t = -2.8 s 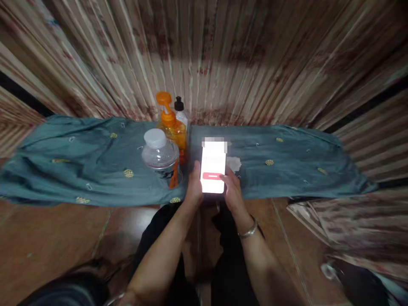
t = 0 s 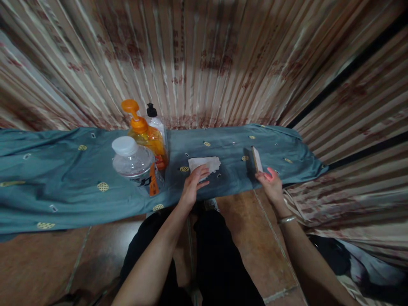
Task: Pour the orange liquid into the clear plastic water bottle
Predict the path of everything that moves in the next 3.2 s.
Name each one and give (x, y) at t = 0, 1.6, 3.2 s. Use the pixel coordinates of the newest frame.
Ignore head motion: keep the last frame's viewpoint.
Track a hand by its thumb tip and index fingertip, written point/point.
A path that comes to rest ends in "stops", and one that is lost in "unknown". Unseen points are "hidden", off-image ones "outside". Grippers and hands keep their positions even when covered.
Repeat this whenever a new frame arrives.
smartphone: (257, 162) (280, 164) (280, 164)
left hand: (200, 166)/(205, 167) (201, 180)/(201, 185) (162, 173)/(125, 157)
right hand: (252, 171)/(263, 166) (199, 173)/(195, 170) (109, 151)/(134, 145)

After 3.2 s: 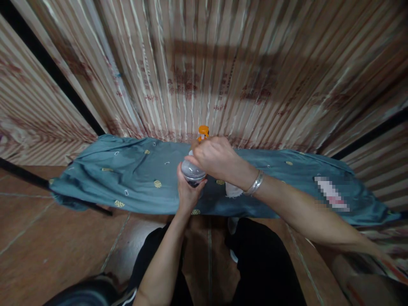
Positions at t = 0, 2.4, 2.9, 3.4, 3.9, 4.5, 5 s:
white bottle cap: hidden hidden (206, 156) (245, 183) (266, 197) stops
right hand: (186, 155)/(197, 154) (194, 152)/(190, 157) (201, 164)/(200, 157) (256, 209)/(258, 207) (261, 194)/(267, 191) (264, 196)/(268, 191) (260, 190)/(264, 184)

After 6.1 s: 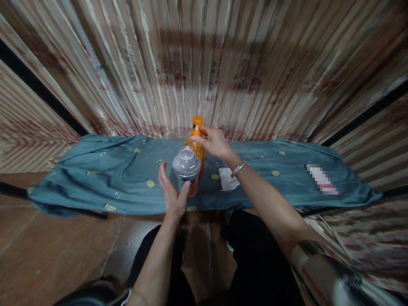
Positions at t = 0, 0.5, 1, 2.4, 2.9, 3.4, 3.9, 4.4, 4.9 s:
orange soap bottle: (197, 150) (213, 157) (220, 153) stops
orange pump dispenser top: (197, 126) (219, 126) (225, 131) stops
left hand: (188, 182)/(163, 162) (224, 186)/(210, 166) (230, 160)/(207, 143) stops
right hand: (190, 137)/(193, 136) (209, 138)/(213, 138) (212, 143)/(216, 144) (211, 143)/(221, 138) (212, 143)/(220, 138) (210, 143)/(221, 139) (210, 143)/(217, 136) (209, 143)/(222, 137) (210, 143)/(222, 137)

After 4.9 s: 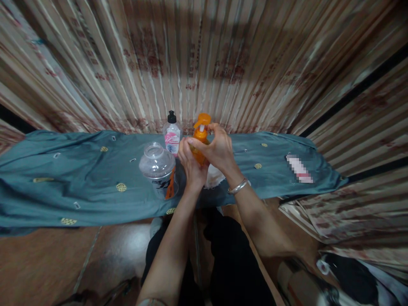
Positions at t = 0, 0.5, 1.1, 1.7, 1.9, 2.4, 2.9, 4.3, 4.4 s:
orange pump dispenser top: (203, 125) (203, 124) (204, 124) (203, 123) (202, 123) (201, 123) (200, 123) (228, 94) (256, 74)
right hand: (187, 138)/(201, 131) (188, 138)/(200, 131) (191, 137)/(197, 131) (191, 137)/(197, 134) (192, 138)/(197, 136) (189, 137)/(200, 133) (186, 138)/(199, 132) (211, 108)/(214, 103) (239, 86)/(234, 82)

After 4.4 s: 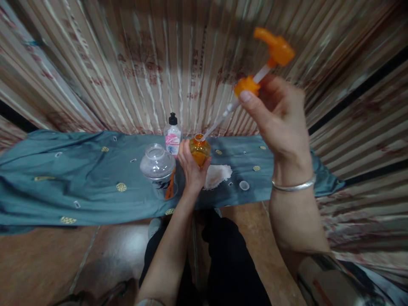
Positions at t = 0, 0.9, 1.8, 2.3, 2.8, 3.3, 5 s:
orange soap bottle: (200, 150) (203, 149) (200, 149) (198, 150) (198, 153) (195, 157) (195, 157)
orange pump dispenser top: (252, 83) (240, 147) (242, 153) stops
left hand: (211, 156)/(187, 139) (210, 158)/(187, 141) (205, 158)/(185, 140) (207, 158)/(179, 138) (213, 172)/(186, 149) (197, 199)/(180, 179) (171, 188)/(159, 178)
right hand: (236, 93)/(233, 88) (241, 151)/(235, 144) (245, 154)/(236, 148) (194, 180)/(195, 154) (189, 165)/(196, 152) (187, 171)/(199, 150) (149, 189)/(160, 165)

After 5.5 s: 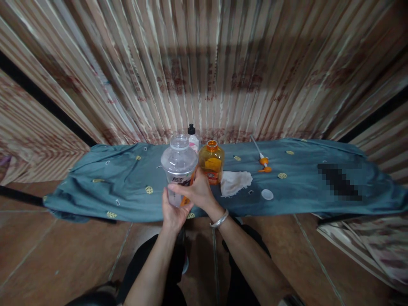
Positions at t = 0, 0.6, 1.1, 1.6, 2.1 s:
clear plastic water bottle: (179, 169) (178, 171) (189, 175) (195, 173) (201, 170)
orange soap bottle: (212, 162) (212, 162) (213, 160) (244, 156) (234, 162)
right hand: (165, 184)/(179, 168) (218, 165)/(227, 145) (203, 172)/(214, 160) (231, 165)/(247, 155) (225, 173)/(239, 161)

